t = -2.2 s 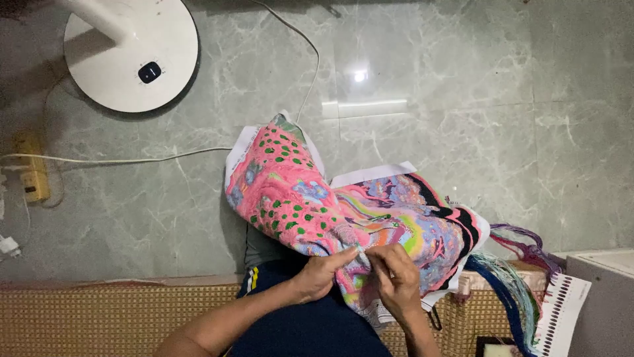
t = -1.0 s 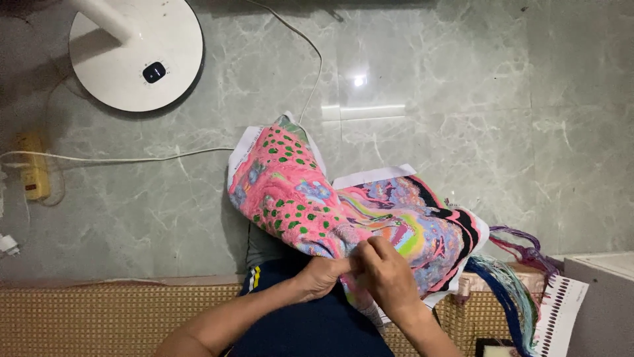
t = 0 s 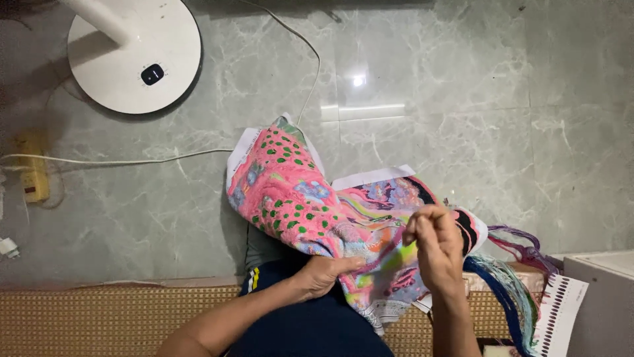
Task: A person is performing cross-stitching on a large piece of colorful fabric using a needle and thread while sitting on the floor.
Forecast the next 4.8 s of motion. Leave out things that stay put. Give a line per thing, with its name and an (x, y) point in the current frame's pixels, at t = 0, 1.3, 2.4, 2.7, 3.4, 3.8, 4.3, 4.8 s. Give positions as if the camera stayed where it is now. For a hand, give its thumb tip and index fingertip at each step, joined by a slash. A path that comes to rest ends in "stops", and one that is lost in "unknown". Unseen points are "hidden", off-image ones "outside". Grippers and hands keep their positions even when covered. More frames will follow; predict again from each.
needle with white thread: (409, 223) (365, 248) (361, 251) (363, 250) (353, 257) (355, 302) (366, 254) (364, 253)
left hand: (357, 266)/(361, 265) (355, 261)/(362, 258) (353, 255)/(360, 255) (353, 254)/(361, 253) (357, 259)/(362, 253) (355, 266)/(362, 259) stops
right hand: (421, 221)/(414, 217) (367, 259)/(367, 246) (365, 255)/(364, 252) (367, 252)/(366, 254) (349, 261)/(358, 256) (347, 332)/(359, 340) (371, 265)/(369, 250) (368, 264)/(367, 250)

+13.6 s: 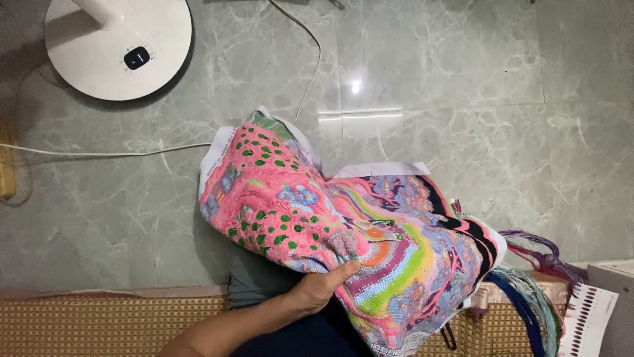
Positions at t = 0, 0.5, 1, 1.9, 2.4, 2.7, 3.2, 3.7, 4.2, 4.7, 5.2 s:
needle with white thread: hidden hidden (408, 310) (377, 258) (422, 252) (447, 233) (459, 228) (364, 263) stops
left hand: (355, 266)/(368, 258) (360, 276)/(376, 268) (358, 275)/(369, 273) (354, 278)/(367, 275) (353, 277)/(364, 274) (356, 264)/(366, 258) (352, 264)/(359, 262) (350, 269)/(359, 267) stops

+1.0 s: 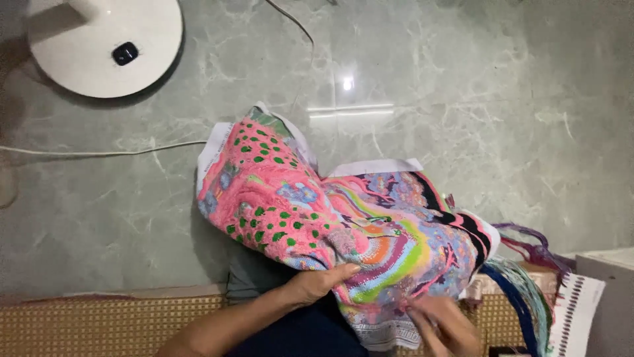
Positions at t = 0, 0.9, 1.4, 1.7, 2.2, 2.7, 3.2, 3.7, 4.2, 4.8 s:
needle with white thread: (404, 305) (373, 255) (417, 249) (442, 230) (454, 225) (360, 260) (358, 261) (358, 261) (357, 260) (364, 261)
left hand: (354, 272)/(364, 270) (350, 275)/(363, 272) (350, 274)/(360, 271) (353, 261)/(362, 255) (348, 262)/(355, 260) (346, 267)/(355, 265) (347, 266)/(357, 265) (347, 267)/(358, 265) (348, 267)/(359, 267) (353, 275)/(364, 272)
right hand: (395, 303)/(397, 284) (382, 257)/(382, 259) (446, 233)/(440, 237) (454, 235)/(454, 230) (468, 232)/(463, 232) (368, 274)/(365, 261) (367, 273)/(363, 260) (367, 272)/(363, 261) (364, 270)/(362, 264) (371, 266)/(369, 263)

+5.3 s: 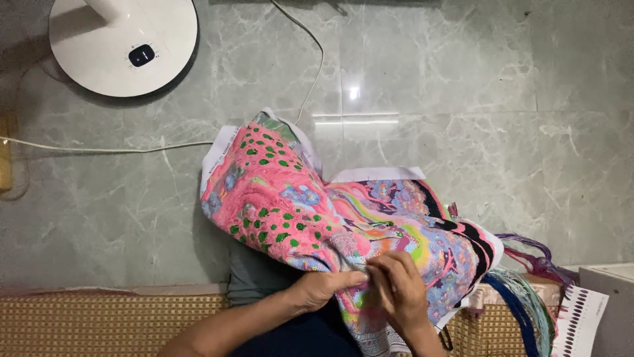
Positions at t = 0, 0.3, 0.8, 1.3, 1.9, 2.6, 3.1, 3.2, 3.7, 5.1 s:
needle with white thread: (367, 263) (362, 261) (360, 324) (380, 282) (370, 272) (367, 269) (365, 268) (364, 268) (369, 268) (371, 265)
right hand: (370, 269)/(370, 259) (362, 274)/(362, 261) (355, 333)/(370, 344) (387, 295)/(383, 293) (375, 284)/(376, 267) (375, 281)/(374, 267) (372, 278)/(370, 269) (371, 278)/(369, 270) (374, 275)/(374, 269) (380, 281)/(378, 266)

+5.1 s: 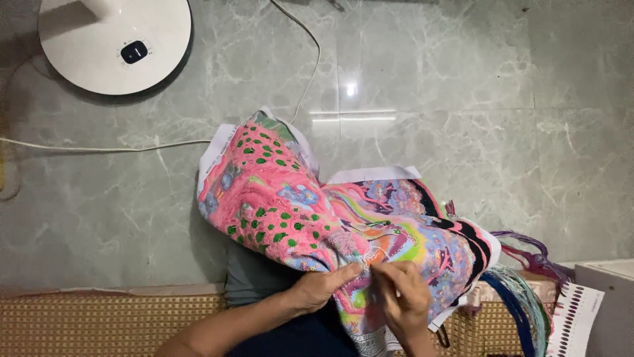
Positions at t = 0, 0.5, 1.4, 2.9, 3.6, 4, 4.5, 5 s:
needle with white thread: (369, 263) (365, 265) (362, 267) (355, 271) (354, 264) (347, 297) (363, 287) (369, 273)
left hand: (355, 272)/(367, 269) (354, 272)/(364, 270) (350, 273)/(361, 271) (352, 279)/(356, 275) (352, 278)/(358, 276) (355, 279)/(362, 280) stops
right hand: (378, 279)/(376, 264) (372, 281)/(371, 263) (371, 277)/(368, 268) (354, 276)/(358, 274) (355, 276)/(356, 266) (337, 333)/(334, 334) (371, 298)/(365, 292) (374, 283)/(376, 267)

